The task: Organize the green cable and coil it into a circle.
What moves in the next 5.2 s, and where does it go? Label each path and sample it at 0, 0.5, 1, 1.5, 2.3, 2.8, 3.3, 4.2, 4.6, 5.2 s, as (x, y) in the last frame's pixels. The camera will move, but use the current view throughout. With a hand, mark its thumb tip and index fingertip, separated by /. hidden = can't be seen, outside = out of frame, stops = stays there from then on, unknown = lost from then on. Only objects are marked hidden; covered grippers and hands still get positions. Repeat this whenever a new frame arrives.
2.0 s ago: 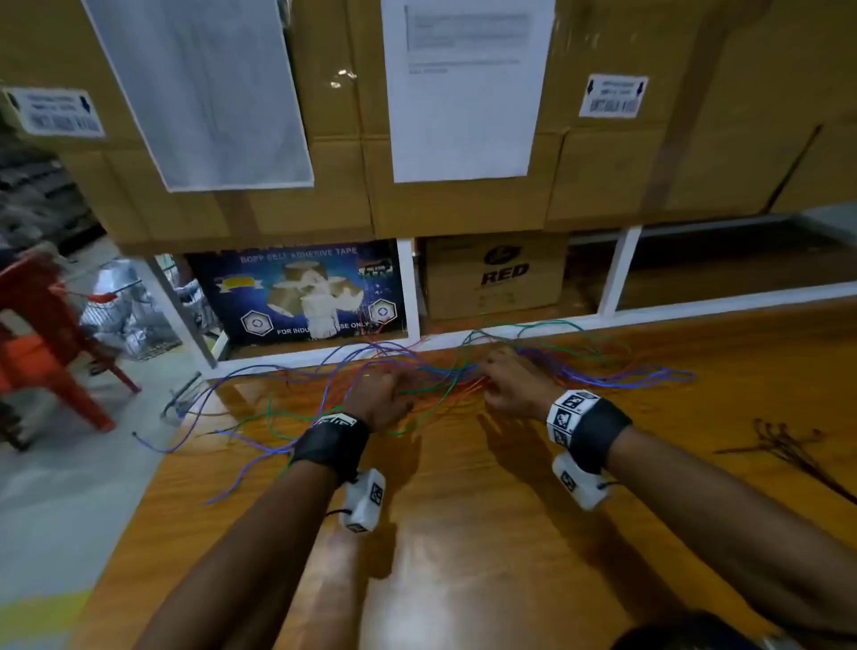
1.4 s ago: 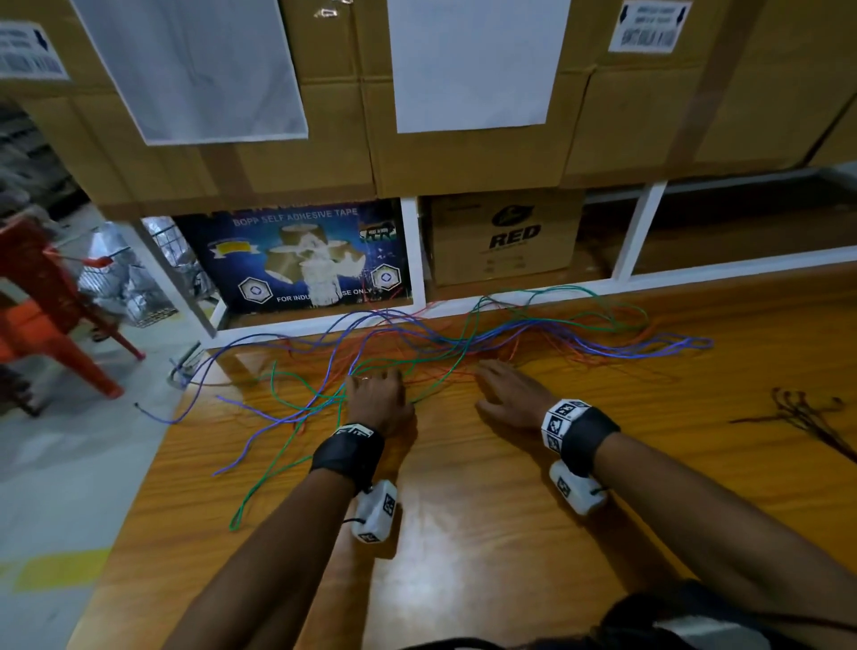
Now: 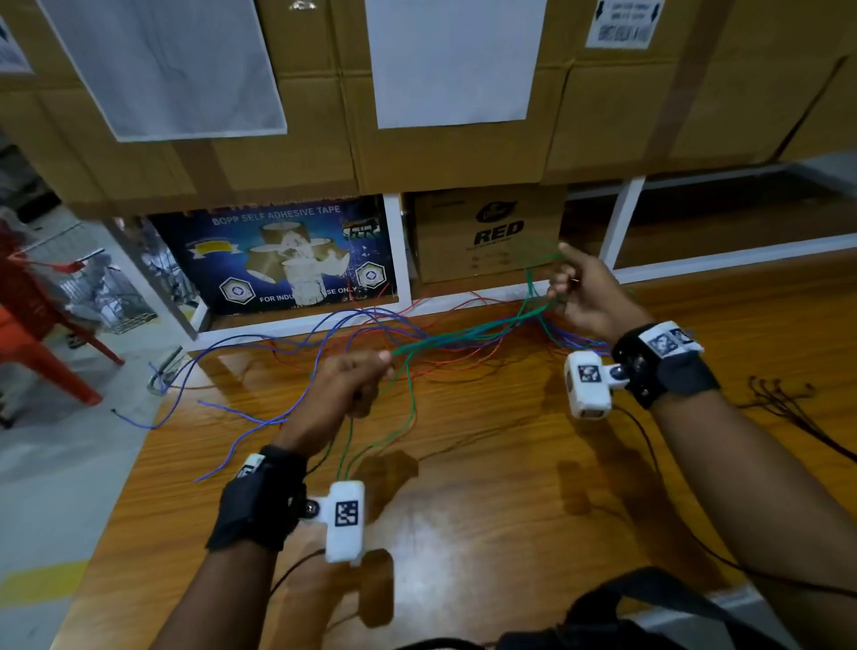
green cable: (449, 339) (453, 378) (428, 373) (464, 341) (492, 338) (493, 396) (488, 415) (410, 395) (368, 455) (398, 458)
left hand: (386, 356)/(388, 379) (384, 369)/(398, 386) (401, 340)/(417, 351) (470, 337)/(479, 352) (378, 395)/(367, 417) (392, 368)/(389, 387) (463, 325)/(459, 351) (404, 270)/(426, 286) (418, 315)/(427, 351) (272, 493)/(268, 474)
right hand: (556, 249)/(567, 270) (526, 292)/(519, 279) (530, 207)/(536, 224) (478, 272)/(458, 276) (601, 227)/(584, 239) (559, 356)/(557, 373) (474, 358)/(466, 362) (475, 369)/(469, 234) (435, 320)/(447, 342) (438, 390)/(459, 405)

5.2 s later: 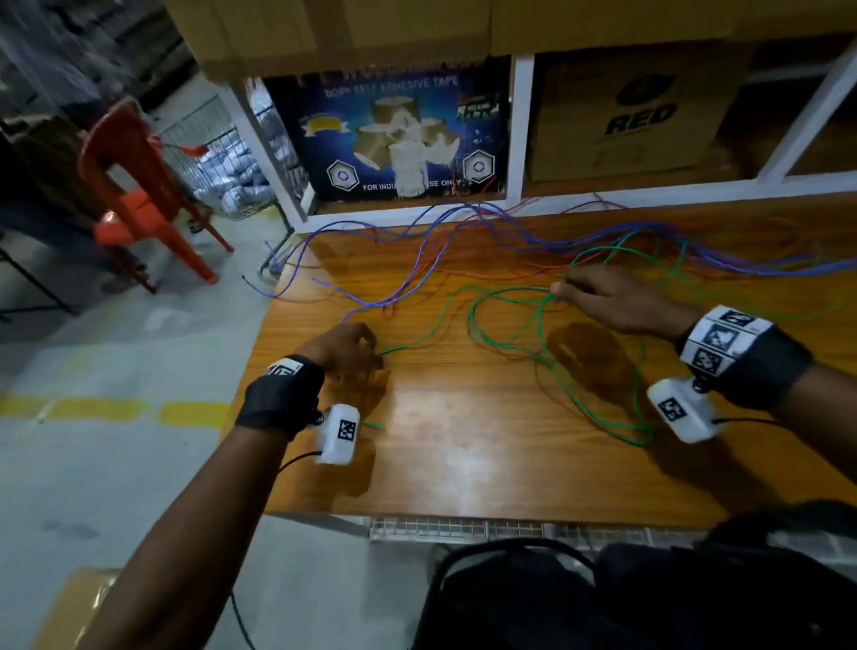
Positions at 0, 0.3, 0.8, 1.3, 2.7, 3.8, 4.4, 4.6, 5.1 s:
green cable: (529, 335) (519, 336) (515, 324) (550, 318) (553, 311) (519, 312) (556, 326) (574, 323) (553, 317)
left hand: (379, 364)/(374, 347) (360, 384)/(371, 370) (425, 264)/(429, 259) (380, 187)/(389, 192) (468, 210)/(490, 231) (419, 190)/(453, 180) (512, 237)/(543, 264) (526, 252)/(543, 290) (470, 205)/(466, 220)
right hand: (554, 287)/(574, 306) (529, 303)/(536, 312) (474, 270)/(457, 224) (574, 182)/(591, 207) (529, 197)/(520, 221) (532, 281)/(525, 282) (530, 240)/(554, 233) (544, 243)/(579, 239) (585, 231)/(573, 220)

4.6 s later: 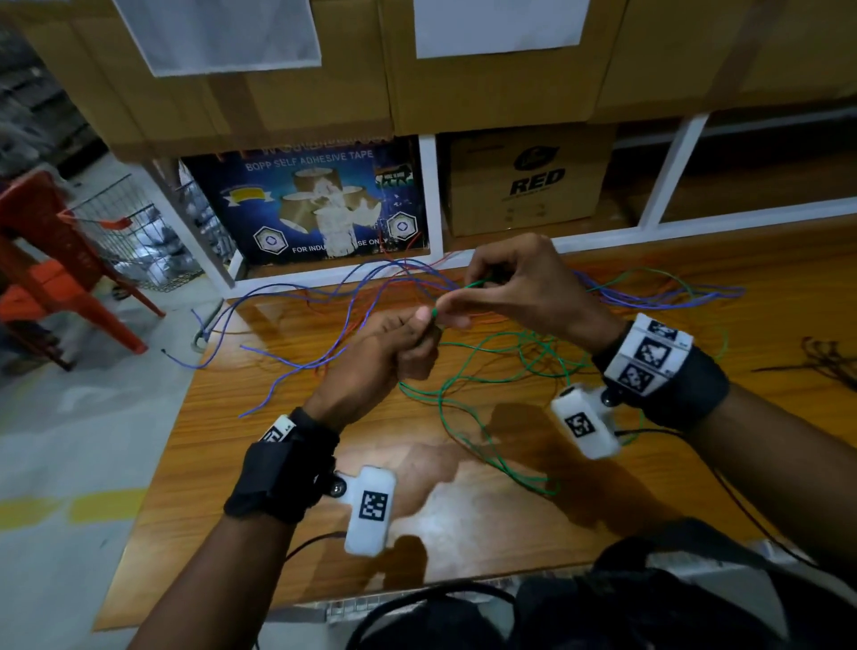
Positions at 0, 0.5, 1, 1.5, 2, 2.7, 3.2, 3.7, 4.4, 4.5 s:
green cable: (482, 375) (465, 370) (452, 370) (456, 380) (451, 366) (443, 349) (457, 351) (477, 332) (469, 317) (463, 313)
left hand: (431, 313)/(452, 345) (374, 274)/(369, 289) (340, 265)/(342, 263) (417, 280)/(443, 299) (400, 273)/(394, 287) (353, 240)/(355, 252) (415, 248)/(437, 265) (438, 255)/(443, 271) (435, 259)/(435, 265) (424, 254)/(422, 261)
right hand: (444, 305)/(477, 297) (486, 288)/(475, 278) (480, 314)/(471, 311) (437, 284)/(430, 277) (459, 239)/(492, 259) (473, 286)/(479, 295) (449, 248)/(447, 268) (467, 234)/(471, 271) (494, 250)/(483, 244) (505, 254)/(497, 246)

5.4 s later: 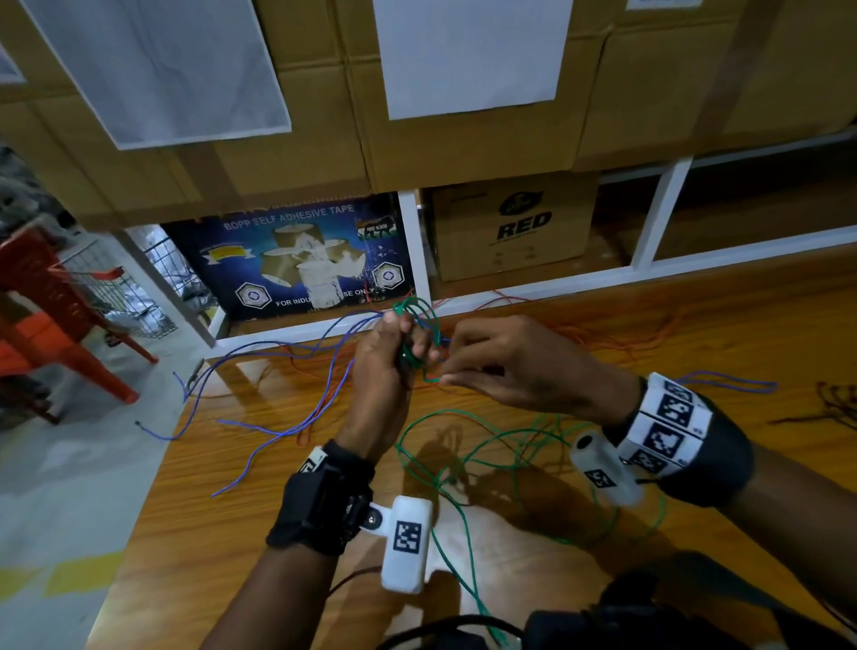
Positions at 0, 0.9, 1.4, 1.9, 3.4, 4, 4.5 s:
green cable: (449, 415) (481, 413) (482, 398) (485, 393) (487, 408) (499, 396) (470, 383)
left hand: (392, 313)/(409, 331) (451, 343)/(452, 364) (439, 341)/(435, 356) (442, 333)/(453, 343) (454, 342)/(453, 366) (458, 330)/(466, 354) (350, 284)/(347, 294)
right hand: (446, 376)/(445, 372) (466, 307)/(492, 371) (484, 330)/(471, 359) (493, 349)/(477, 351) (466, 335)/(479, 367) (486, 295)/(499, 357) (539, 370)/(557, 371)

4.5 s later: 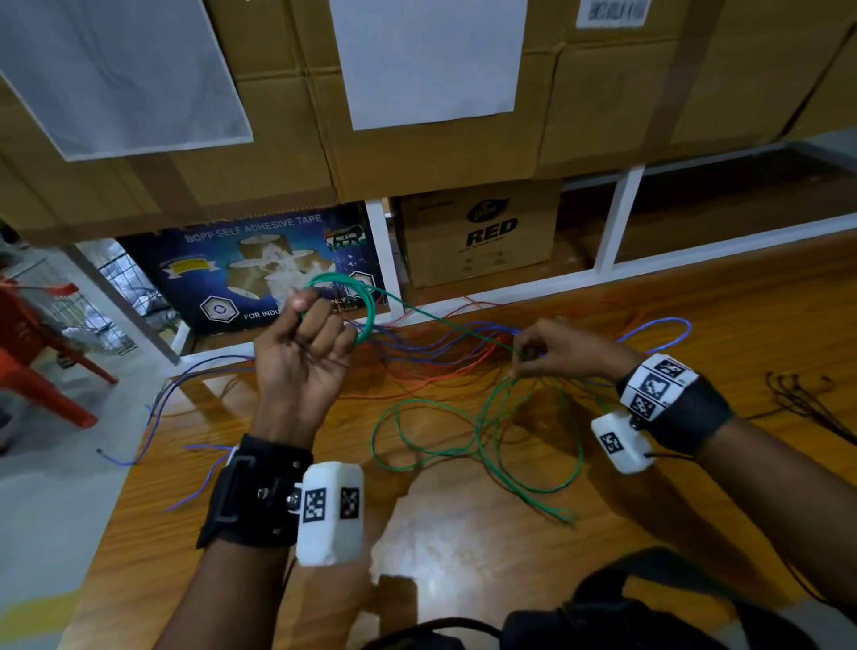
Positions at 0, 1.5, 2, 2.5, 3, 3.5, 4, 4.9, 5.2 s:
green cable: (442, 389) (431, 376) (432, 396) (439, 416) (357, 399) (378, 414) (424, 443) (449, 435) (413, 412)
blue cable: (408, 343) (455, 362) (347, 365) stops
left hand: (317, 294)/(314, 305) (373, 333)/(373, 352) (374, 347)/(378, 371) (376, 362)/(391, 384) (299, 363)/(293, 383) (321, 366)/(327, 387) (373, 383)/(392, 418) (389, 379)/(395, 408) (354, 370)/(356, 396)
right hand: (510, 373)/(526, 373) (501, 302)/(480, 308) (493, 376)/(483, 330) (441, 335)/(435, 347) (491, 359)/(480, 345) (401, 446)/(397, 443) (380, 384)/(393, 367) (431, 363)/(442, 411) (476, 368)/(467, 376)

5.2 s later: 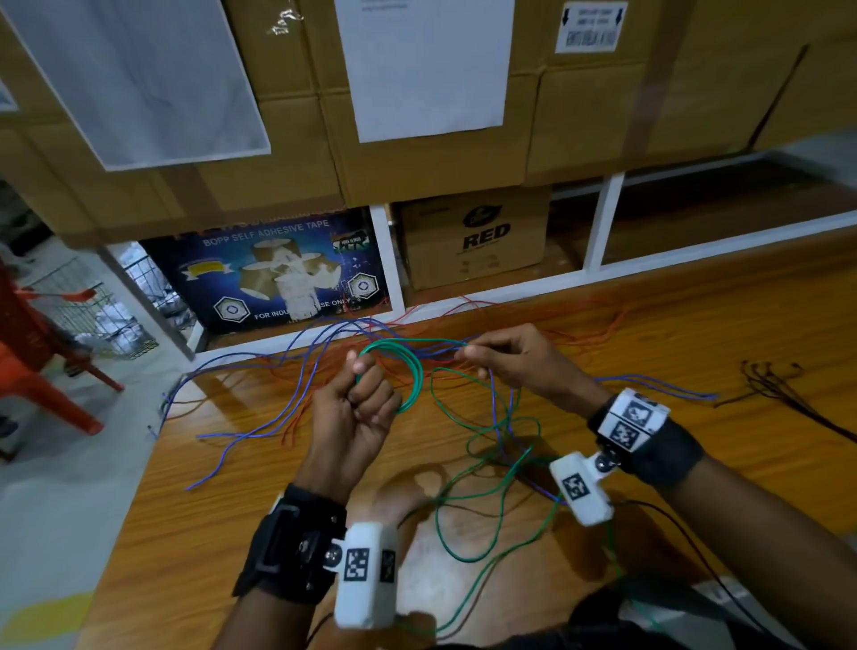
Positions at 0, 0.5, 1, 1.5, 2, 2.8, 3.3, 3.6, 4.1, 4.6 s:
green cable: (415, 389) (368, 367) (358, 367) (418, 401) (397, 399) (393, 368) (398, 365) (425, 374) (384, 351) (460, 379)
blue cable: (368, 330) (368, 330) (368, 330) (368, 330) (368, 330) (438, 357) stops
left hand: (362, 352)/(365, 370) (318, 343)/(313, 358) (300, 342)/(311, 359) (388, 351)/(411, 391) (358, 354)/(347, 380) (339, 327)/(338, 351) (342, 328)/(341, 352) (374, 336)/(373, 362) (330, 319)/(330, 337) (409, 335)/(425, 356)
right hand: (471, 349)/(463, 358) (492, 362)/(488, 358) (450, 406)/(456, 406) (404, 368)/(404, 361) (477, 432)/(472, 425) (502, 371)/(513, 374) (506, 310)/(521, 335) (639, 211)/(574, 245) (554, 373)/(537, 373) (505, 328)/(480, 326)

